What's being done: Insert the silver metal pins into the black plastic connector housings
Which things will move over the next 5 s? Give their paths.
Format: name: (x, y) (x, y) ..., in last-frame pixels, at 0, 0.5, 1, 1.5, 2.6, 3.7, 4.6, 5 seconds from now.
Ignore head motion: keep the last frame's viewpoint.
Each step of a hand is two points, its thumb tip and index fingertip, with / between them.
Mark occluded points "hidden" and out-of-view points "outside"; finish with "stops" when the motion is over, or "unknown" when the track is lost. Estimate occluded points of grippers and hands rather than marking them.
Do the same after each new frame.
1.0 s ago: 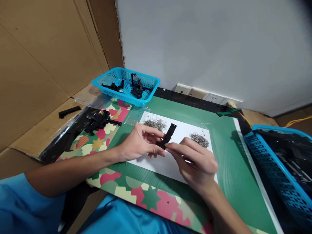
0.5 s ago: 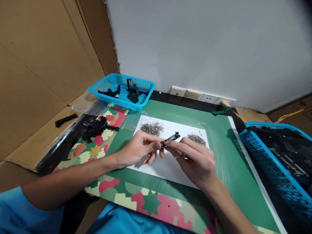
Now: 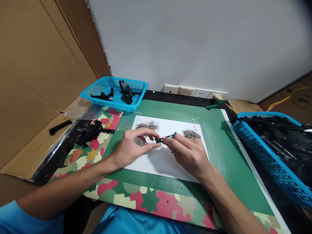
black plastic connector housing: (166, 137) (162, 144) (159, 146) (158, 146) (163, 141) (150, 127) (160, 135) (161, 135)
thin silver metal rod: (172, 153) (171, 141) (170, 131) (166, 133) (198, 118) (179, 145) (165, 148) (164, 144)
left hand: (160, 146)/(160, 135) (158, 148)/(159, 144) (158, 150)/(158, 147) (158, 149)/(157, 149) (157, 145)/(157, 139) (149, 135)/(152, 138) (159, 146)/(158, 150) (158, 144)/(159, 150)
right hand: (173, 141)/(165, 141) (173, 139)/(163, 134) (163, 136)/(163, 141) (160, 138)/(160, 147) (193, 122)/(186, 122) (184, 145)/(183, 150) (164, 145)/(163, 145) (163, 143)/(162, 146)

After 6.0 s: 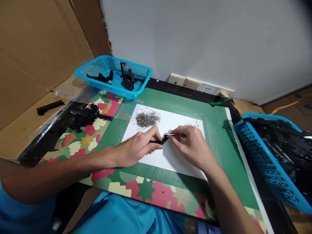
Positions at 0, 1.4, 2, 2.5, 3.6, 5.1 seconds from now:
thin silver metal rod: (173, 135) hidden (169, 133) (170, 139) (172, 135) (180, 124)
right hand: (172, 137)/(169, 141) (183, 126)/(176, 128) (170, 133)/(170, 139) (174, 138)/(170, 141) (176, 135)/(172, 140) (172, 126)/(175, 131)

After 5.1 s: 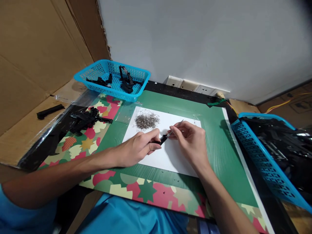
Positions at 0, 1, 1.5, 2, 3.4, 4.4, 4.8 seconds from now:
black plastic connector housing: (161, 140) (161, 133) (272, 144) hidden hidden hidden hidden
thin silver metal rod: (178, 125) hidden hidden hidden (134, 146) (157, 129) (169, 121)
left hand: (160, 144)/(155, 146) (154, 136)/(152, 136) (155, 132)/(155, 123) (157, 136)/(156, 138) (109, 121)/(111, 119) (160, 124)/(162, 122) (155, 126)/(158, 127)
right hand: (171, 127)/(173, 132) (181, 129)/(176, 129) (242, 138)/(235, 138) outside (137, 147)/(131, 147) (171, 123)/(171, 127) (164, 125)/(165, 130)

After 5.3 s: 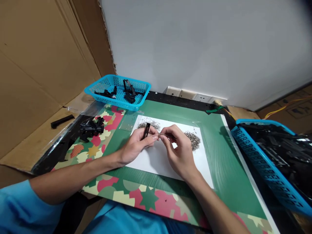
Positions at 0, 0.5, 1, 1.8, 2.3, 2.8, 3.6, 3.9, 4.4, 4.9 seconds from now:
black plastic connector housing: (146, 132) (145, 130) (143, 128) (148, 132) (153, 141) (155, 144) (165, 139) (166, 141) (165, 140) (164, 145)
thin silver metal rod: (163, 136) (161, 136) hidden hidden hidden hidden (168, 160) (169, 159) (168, 156) (169, 150)
left hand: (157, 135)/(156, 138) (156, 131)/(153, 136) (154, 130)/(151, 134) (155, 138)/(157, 133) (156, 145)/(157, 138) (157, 147)/(160, 140) (159, 150)/(157, 148) (159, 152)/(157, 150) (160, 152)/(157, 149) (163, 154)/(160, 146)
right hand: (163, 134)/(162, 138) (162, 138)/(156, 136) (163, 134)/(158, 131) (166, 132)/(166, 134) (166, 134)/(167, 137) (165, 137)/(165, 139) (167, 152)/(163, 154) (166, 156)/(163, 154) (167, 153)/(163, 153) (171, 148)/(166, 150)

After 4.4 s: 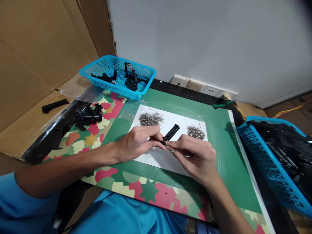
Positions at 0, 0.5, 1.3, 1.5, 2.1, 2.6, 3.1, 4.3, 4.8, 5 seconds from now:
black plastic connector housing: (170, 134) (168, 139) (172, 143) (170, 144) (168, 144) (167, 145) (166, 128) (166, 130) (169, 124) (168, 124)
thin silver metal rod: (173, 151) (174, 145) (195, 129) (181, 130) (177, 131) (180, 133) (201, 128) (203, 130) (202, 134) (200, 135)
left hand: (164, 147)/(161, 143) (167, 149)/(163, 140) (164, 147)/(168, 143) (164, 147)/(165, 146) (163, 147)/(165, 147) (163, 146)/(163, 146) (158, 131)/(159, 126) (160, 133)/(163, 130) (163, 134)/(169, 134) (162, 134)/(168, 134)
right hand: (172, 148)/(167, 148) (176, 142)/(170, 144) (185, 132)/(182, 135) (174, 134)/(173, 138) (173, 136)/(171, 144) (176, 136)/(174, 142) (199, 129)/(193, 131) (200, 129)/(199, 131) (197, 132)/(196, 134) (196, 131)/(196, 133)

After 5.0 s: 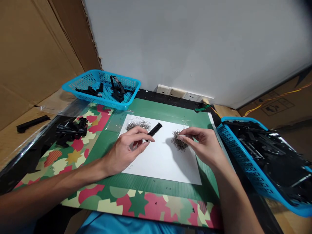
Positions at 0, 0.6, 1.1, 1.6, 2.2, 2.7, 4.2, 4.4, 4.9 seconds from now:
black plastic connector housing: (153, 132) (157, 135) (156, 135) (156, 144) stops
thin silver metal rod: (182, 140) (174, 146) (166, 152) (164, 148) (163, 145) (161, 145) hidden (174, 131) (169, 131)
left hand: (147, 142)/(154, 142) (150, 147)/(157, 146) (152, 146)/(155, 147) (155, 150)/(154, 142) (154, 154)/(148, 151) (154, 154)/(148, 153) (152, 151)/(144, 152) (152, 151)/(145, 152) (152, 153)/(146, 154)
right hand: (179, 136)/(179, 137) (171, 143)/(174, 143) (157, 145)/(153, 142) (163, 136)/(163, 139) (160, 143)/(158, 146) (159, 144)/(157, 147) (170, 135)/(165, 136) (166, 133)/(167, 137) (162, 134)/(164, 137)

